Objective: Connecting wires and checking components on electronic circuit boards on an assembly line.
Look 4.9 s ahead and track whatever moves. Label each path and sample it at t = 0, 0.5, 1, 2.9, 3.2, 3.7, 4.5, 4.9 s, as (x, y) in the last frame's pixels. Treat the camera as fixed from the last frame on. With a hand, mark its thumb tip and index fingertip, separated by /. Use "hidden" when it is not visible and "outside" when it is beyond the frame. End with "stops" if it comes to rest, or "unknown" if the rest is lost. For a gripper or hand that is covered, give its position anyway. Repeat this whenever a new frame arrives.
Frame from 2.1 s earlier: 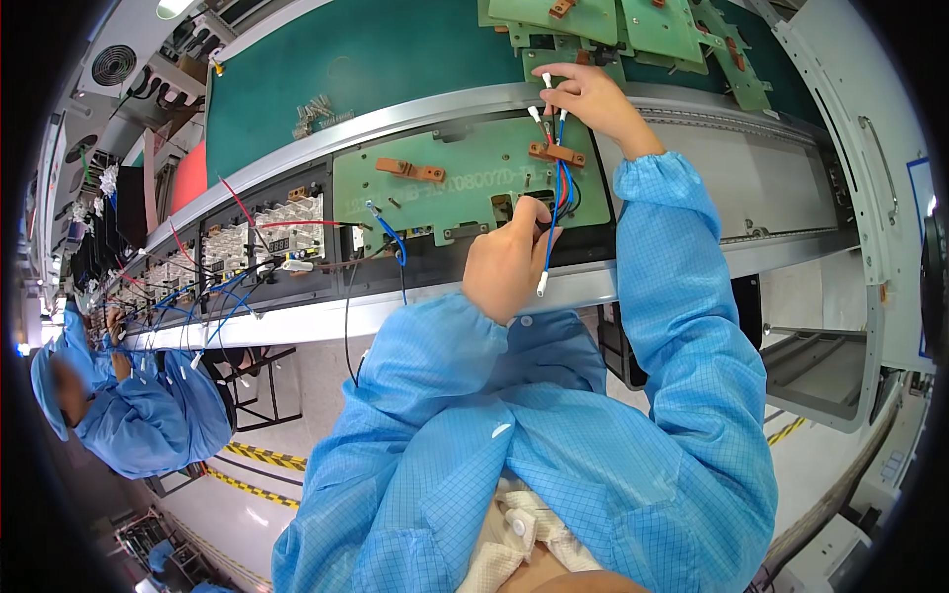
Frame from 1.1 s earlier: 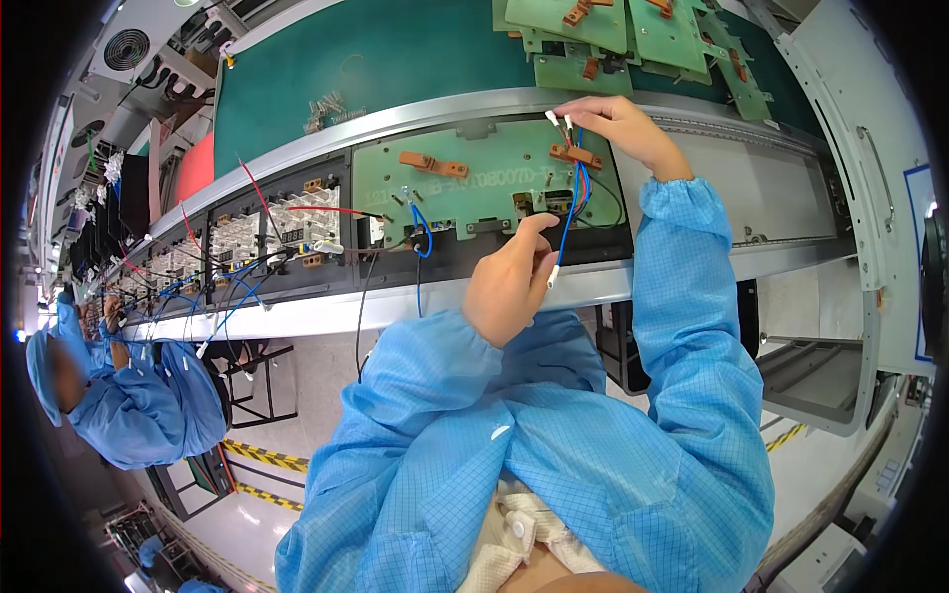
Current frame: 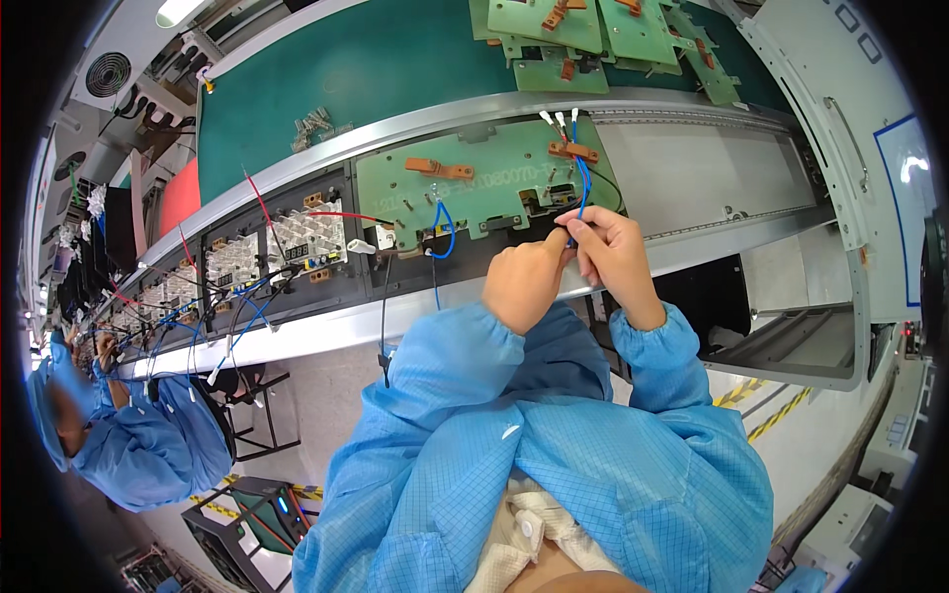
bundle of colored wires with white terminals: (426, 234) (426, 234) (426, 234) (431, 199) (436, 187) (449, 210) (457, 176) (462, 154)
left hand: (565, 250)/(554, 246) (540, 353)/(550, 316) (431, 423)/(442, 414) (397, 209)/(390, 209) (405, 212)/(402, 208) (412, 247)/(414, 232) (435, 220)/(427, 219) (439, 214)/(436, 210)
right hand: (577, 223)/(566, 229) (588, 212)/(577, 233) (588, 229)/(575, 220) (415, 214)/(427, 212) (414, 210)/(421, 202) (426, 224)/(426, 222) (435, 177)/(449, 175) (444, 167)/(462, 160)

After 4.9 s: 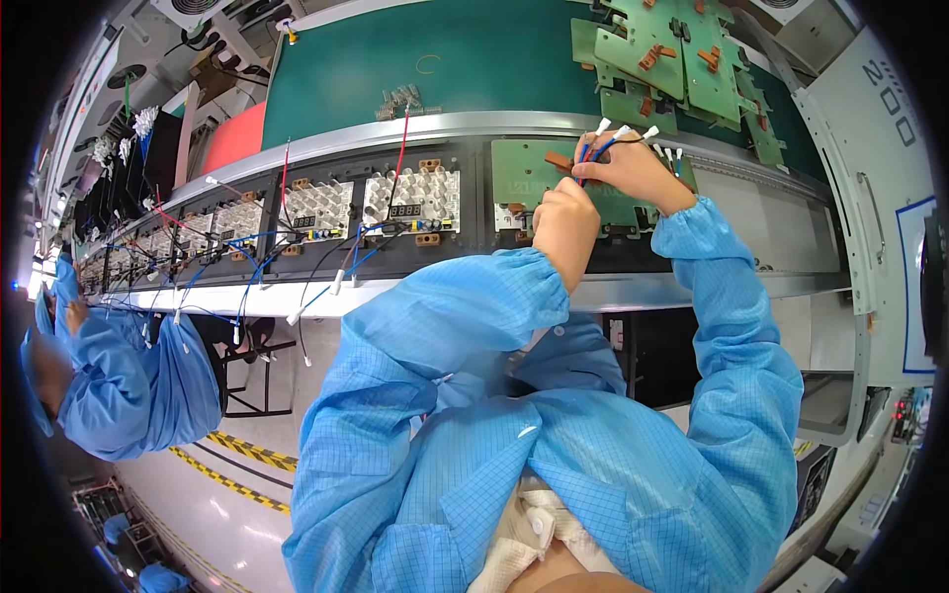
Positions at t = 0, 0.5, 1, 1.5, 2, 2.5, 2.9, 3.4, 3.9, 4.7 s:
bundle of colored wires with white terminals: (586, 163) (588, 157) (585, 159) (584, 159) (586, 162) (592, 167) (590, 165) (592, 153) (587, 177) (582, 188)
brown rotating latch: (562, 162) (562, 162) (562, 162) (562, 162) (562, 162) (583, 161) stops
left hand: (554, 210)/(553, 205) (576, 210)/(578, 190) (567, 220)/(580, 185) (577, 212)/(578, 193) (579, 217)/(578, 204) (584, 216)/(583, 201) (583, 215)/(581, 198) (584, 213)/(585, 199) (570, 228)/(567, 214) (549, 240)/(543, 239)
right hand: (575, 170)/(585, 168) (578, 170)/(591, 151) (580, 162)/(586, 146) (592, 137)/(616, 130) (583, 141)/(576, 130) (585, 152)/(566, 141) (605, 161)/(604, 151) (629, 136)/(611, 134) (617, 136)/(615, 130) (618, 147)/(616, 140)

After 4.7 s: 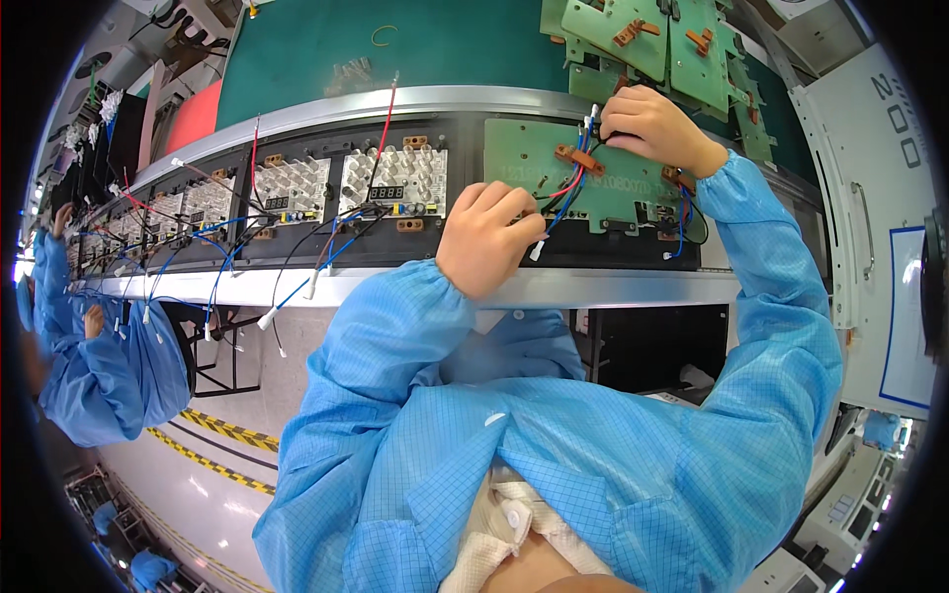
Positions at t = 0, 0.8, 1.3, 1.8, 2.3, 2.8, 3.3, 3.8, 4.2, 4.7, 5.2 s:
black carrier tray with green cover: (596, 190) (596, 190) (596, 190) (596, 190) (596, 190) (596, 190) (596, 190) (606, 187) (593, 184) (636, 193) (700, 207)
bundle of colored wires with white terminals: (574, 181) (552, 185) (547, 184) (560, 188) (558, 182) (567, 179) (555, 176) stops
left hand: (537, 233)/(531, 232) (532, 233)/(532, 225) (482, 262)/(495, 241) (462, 271)/(471, 260) (460, 265)/(471, 242) (462, 268)/(474, 248) (470, 263)/(478, 252) (497, 271)/(495, 262) (489, 264)/(493, 254) (555, 266)/(560, 257) (640, 266)/(642, 260)
right hand: (612, 140)/(611, 132) (612, 237)/(592, 238) (567, 221)/(543, 240) (572, 221)/(551, 234) (686, 227)/(668, 221) (588, 118)/(589, 110) (711, 127)/(699, 117) (719, 218)/(709, 211) (712, 214)/(706, 203) (722, 226)/(719, 215) (774, 244)/(778, 230)

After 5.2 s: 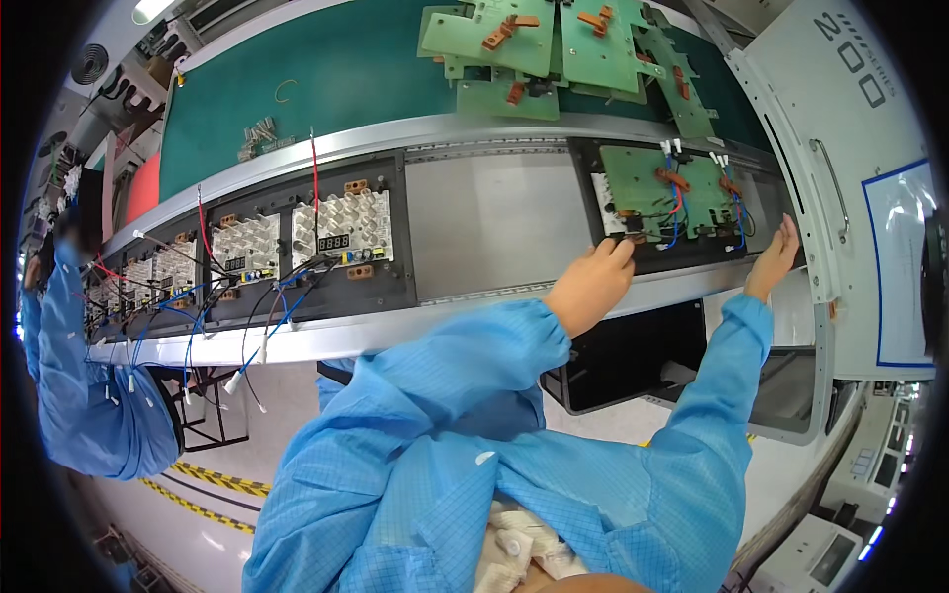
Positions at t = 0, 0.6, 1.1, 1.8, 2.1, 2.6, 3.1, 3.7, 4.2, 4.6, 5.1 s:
black carrier tray with green cover: (670, 200) (714, 197) (723, 196) stops
bundle of colored wires with white terminals: (285, 294) (285, 294) (285, 294) (337, 268) (378, 263) (369, 254) stops
bundle of colored wires with white terminals: (196, 319) (196, 319) (196, 319) (196, 319) (196, 319) (196, 319) (269, 294) (255, 265) (270, 252) (274, 254) (281, 259)
left hand: (616, 280)/(618, 273) (626, 357)/(642, 328) (231, 444)/(228, 427) (257, 381)/(260, 371) (218, 354)/(216, 335) (246, 328)/(240, 299) (265, 314)/(255, 291) (259, 321)/(256, 286) (267, 309)/(260, 284) (288, 299)/(280, 281) (265, 293)/(265, 279)
right hand: (771, 228)/(773, 211) (620, 218)/(615, 215) (615, 196)/(619, 201) (354, 264)/(348, 251) (380, 263)/(373, 255) (402, 191)/(355, 162) (237, 273)/(244, 271) (240, 245)/(254, 238) (225, 230)/(245, 234) (226, 230)/(246, 233) (229, 237)/(235, 235)

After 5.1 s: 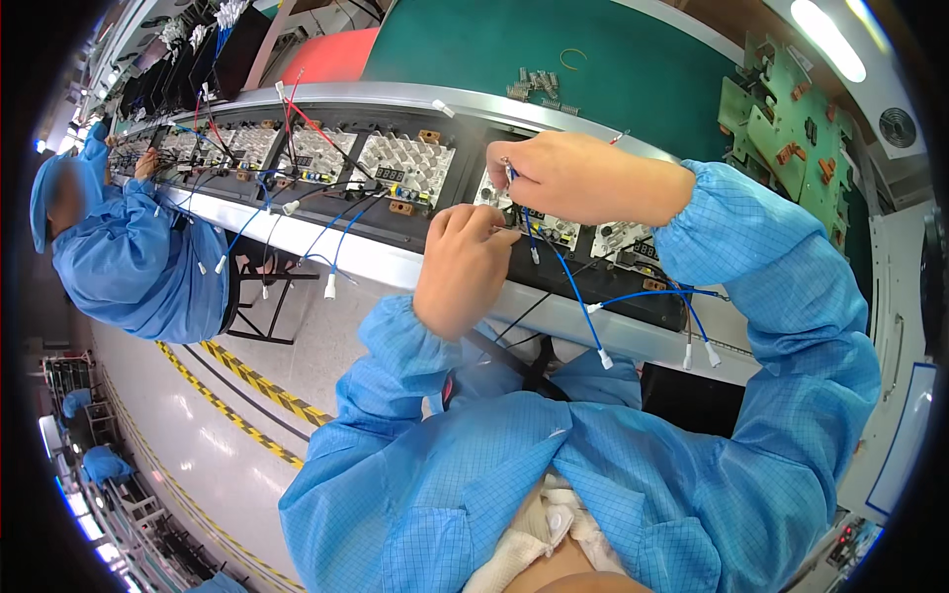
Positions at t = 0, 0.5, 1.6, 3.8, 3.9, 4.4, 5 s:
bundle of colored wires with white terminals: (682, 292) (682, 292) (682, 292) (667, 298) (663, 301) (649, 299) (679, 295)
bundle of colored wires with white terminals: (522, 219) (522, 217) (528, 230) (516, 244) stops
left hand: (505, 249)/(513, 235) (472, 216)/(479, 182) (494, 239)/(510, 203) (423, 233)/(417, 190) (409, 236)/(399, 195) (408, 238)/(408, 207) (408, 231)/(416, 208)
right hand: (520, 182)/(514, 180) (570, 184)/(541, 174) (491, 173)/(496, 178) (623, 266)/(623, 257) (622, 272)/(620, 265) (600, 286)/(600, 280) (734, 152)/(705, 155)

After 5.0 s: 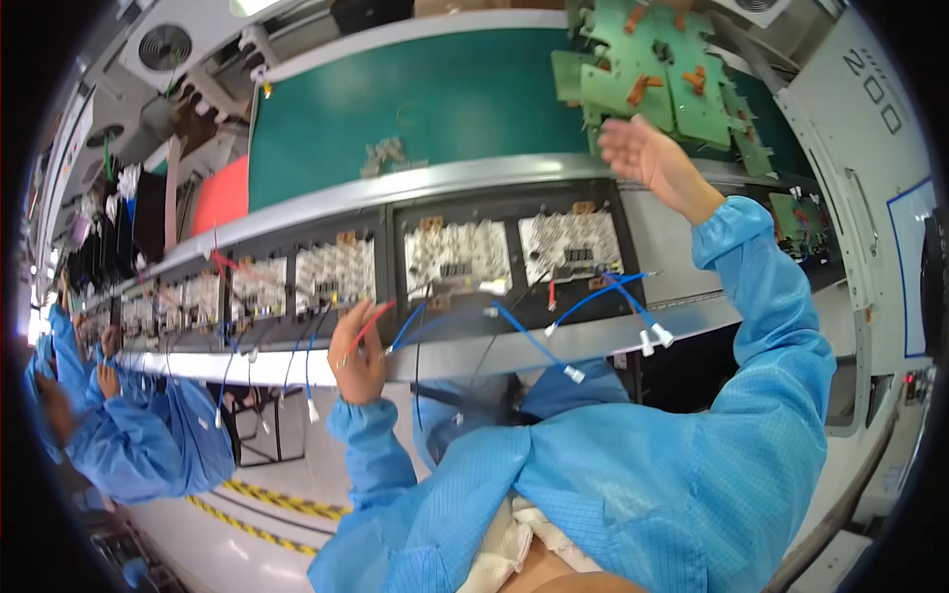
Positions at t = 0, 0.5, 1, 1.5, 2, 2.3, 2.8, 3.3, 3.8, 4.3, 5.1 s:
green cover plate with brown latches: (630, 71) (633, 64) (616, 86) (520, 150) (505, 226) (509, 239) (514, 247) (513, 246) (509, 247) (510, 249) (504, 243)
left hand: (367, 323)/(365, 301) (372, 314)/(373, 294) (359, 318)/(359, 292) (333, 249)/(334, 215) (376, 210)/(374, 177) (392, 217)/(391, 186) (401, 232)/(395, 199) (397, 235)/(389, 200) (405, 238)/(393, 204) stops
right hand: (626, 117)/(602, 132) (657, 82)/(629, 76) (673, 99)/(643, 90) (647, 106)/(621, 111) (638, 141)/(615, 149) (641, 152)/(621, 172) (641, 165)/(619, 182) (631, 172)/(609, 187) (639, 177)/(618, 181) (628, 201)/(619, 185) (627, 199)/(627, 183)

